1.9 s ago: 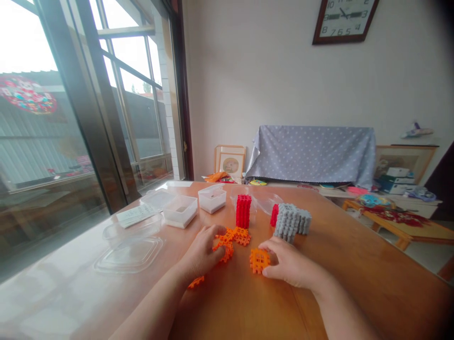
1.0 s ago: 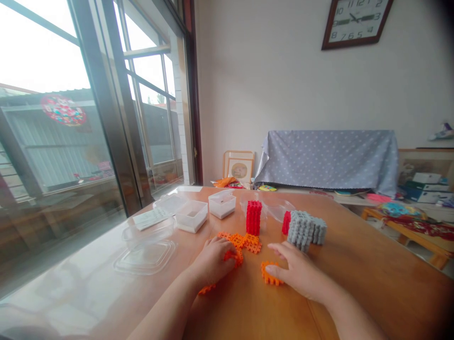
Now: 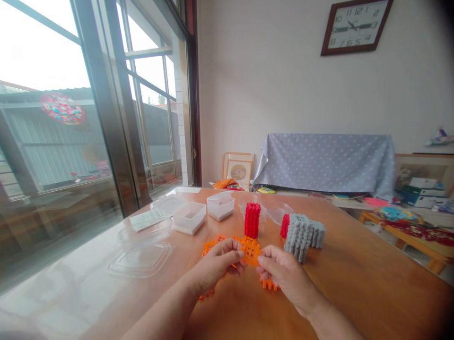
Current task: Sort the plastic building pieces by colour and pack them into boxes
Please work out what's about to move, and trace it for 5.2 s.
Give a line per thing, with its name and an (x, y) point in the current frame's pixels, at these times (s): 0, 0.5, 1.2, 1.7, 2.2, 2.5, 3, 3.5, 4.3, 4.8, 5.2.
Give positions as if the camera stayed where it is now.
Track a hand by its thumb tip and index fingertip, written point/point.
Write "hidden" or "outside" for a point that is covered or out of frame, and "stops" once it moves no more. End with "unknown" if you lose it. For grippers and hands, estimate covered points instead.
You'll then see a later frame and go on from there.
orange lattice building piece: (250, 254) (247, 255) (251, 271) (271, 267) (270, 272) (269, 272) (269, 272) (269, 272) hidden hidden hidden
orange lattice building piece: hidden hidden hidden (231, 259) (231, 259) (231, 259) (230, 258) (246, 265) (252, 267) (270, 265) (270, 271)
left hand: (246, 255)/(244, 255) (242, 252)/(242, 251) (247, 263)/(244, 255) (237, 244)/(234, 242) (232, 247)/(230, 245) (232, 271)/(231, 256) (230, 253)/(234, 255) (246, 263)/(240, 253) (245, 265)/(245, 256) (242, 255)/(238, 246) (230, 248)/(229, 244)
right hand: (259, 256)/(259, 264) (256, 261)/(255, 258) (259, 284)/(246, 254) (275, 277)/(269, 257) (275, 286)/(269, 271) (271, 275)/(266, 254) (268, 260)/(265, 246) (262, 281)/(249, 245) (259, 287)/(247, 250) (270, 278)/(264, 256) (271, 287)/(265, 267)

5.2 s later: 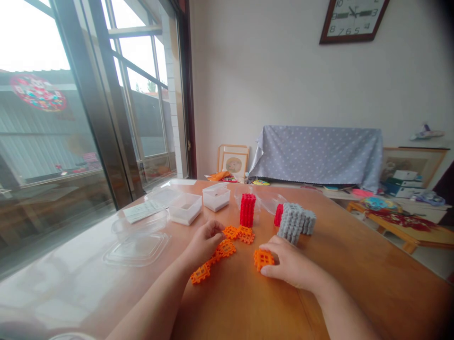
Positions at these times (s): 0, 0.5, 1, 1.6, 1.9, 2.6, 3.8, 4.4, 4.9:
orange lattice building piece: (226, 247) (226, 247) (226, 247) (227, 247) (226, 247) (244, 238) (250, 243) (265, 248) (261, 256)
left hand: (226, 236)/(224, 233) (226, 250)/(225, 242) (226, 257)/(225, 243) (228, 257)/(223, 248) (228, 255)/(224, 244) (240, 244)/(239, 240) (240, 242)/(238, 245) (231, 231)/(228, 235) (217, 232)/(216, 232)
right hand: (264, 270)/(259, 253) (265, 269)/(261, 252) (266, 269)/(263, 254) (266, 268)/(264, 255) (264, 270)/(261, 252) (246, 253)/(247, 230) (252, 250)/(250, 228) (269, 256)/(262, 238) (267, 260)/(261, 243)

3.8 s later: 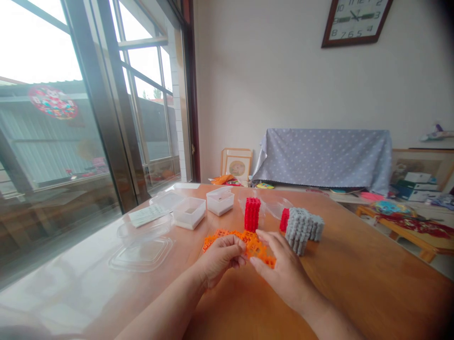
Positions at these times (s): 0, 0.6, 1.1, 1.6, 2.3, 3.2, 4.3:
orange lattice building piece: (256, 249) (272, 255) (268, 263) (268, 263) (268, 263) (268, 263) hidden
orange lattice building piece: hidden hidden (215, 251) (214, 243) (239, 244) (250, 253) (270, 261)
left hand: (246, 249)/(243, 251) (237, 237)/(234, 241) (222, 237)/(221, 237) (212, 248)/(212, 244) (238, 244)/(236, 234) (246, 251)/(243, 241) (236, 244)/(234, 238)
right hand: (259, 257)/(256, 233) (276, 263)/(269, 244) (274, 268)/(267, 249) (269, 254)/(265, 244) (260, 259)/(254, 240) (255, 266)/(252, 244) (277, 273)/(270, 249)

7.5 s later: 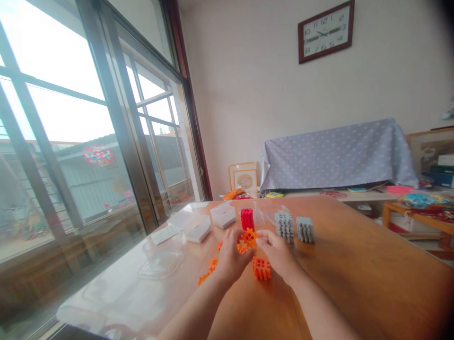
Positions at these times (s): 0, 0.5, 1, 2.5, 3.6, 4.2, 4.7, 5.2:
orange lattice building piece: (248, 239) (252, 247) (261, 260) (261, 261) hidden hidden hidden hidden
orange lattice building piece: hidden hidden hidden (251, 231) (255, 246) (260, 258) stops
left hand: (253, 250)/(246, 237) (249, 248)/(246, 252) (245, 261)/(244, 258) (248, 238)/(247, 240) (248, 245)/(247, 251) (248, 261)/(250, 259) (229, 248)/(232, 245) unknown
right hand: (259, 239)/(256, 234) (254, 253)/(249, 235) (265, 268)/(255, 244) (261, 234)/(257, 229) (261, 253)/(255, 236) (267, 264)/(259, 244) (269, 249)/(263, 238) (263, 246)/(259, 240)

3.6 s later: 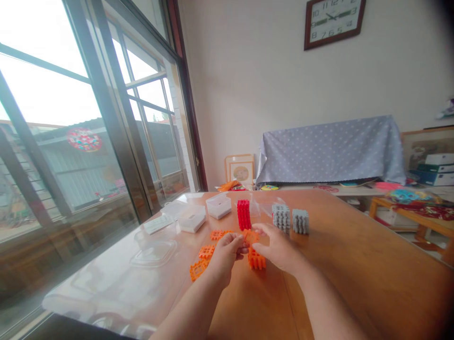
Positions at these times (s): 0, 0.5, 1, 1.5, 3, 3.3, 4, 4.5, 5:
orange lattice building piece: (251, 237) (255, 249) (257, 251) (257, 251) hidden hidden hidden hidden hidden
orange lattice building piece: hidden (228, 236) (228, 236) hidden (250, 238) (255, 244) (256, 249) (256, 249) hidden
orange lattice building piece: hidden hidden hidden hidden hidden hidden (226, 241) (226, 234) (244, 232)
left hand: (245, 236)/(243, 242) (243, 251)/(246, 250) (225, 238)/(227, 236) unknown
right hand: (257, 244)/(252, 227) (263, 254)/(255, 235) (265, 240)/(259, 229) (260, 237)/(255, 231) (259, 247)/(251, 230) (264, 253)/(256, 236) (263, 238)/(261, 228) (264, 230)/(263, 225) (252, 232)/(250, 226)

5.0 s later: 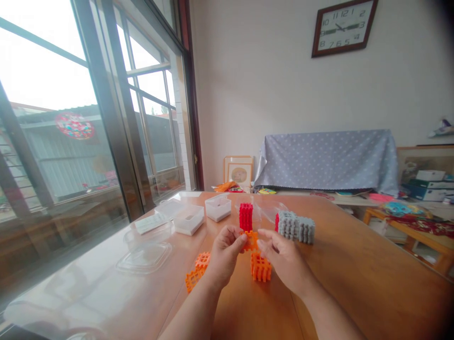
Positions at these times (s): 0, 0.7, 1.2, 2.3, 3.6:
orange lattice building piece: (251, 241) (254, 243) (261, 247) (261, 258) hidden
orange lattice building piece: hidden hidden hidden (225, 245) (255, 241)
left hand: (247, 236)/(242, 237) (250, 245)/(244, 244) (244, 238)/(242, 242) (229, 250)/(224, 239) (251, 244)/(247, 246)
right hand: (260, 241)/(256, 233) (266, 245)/(259, 229) (266, 255)/(261, 235) (268, 248)/(263, 237) (263, 249)/(262, 231)

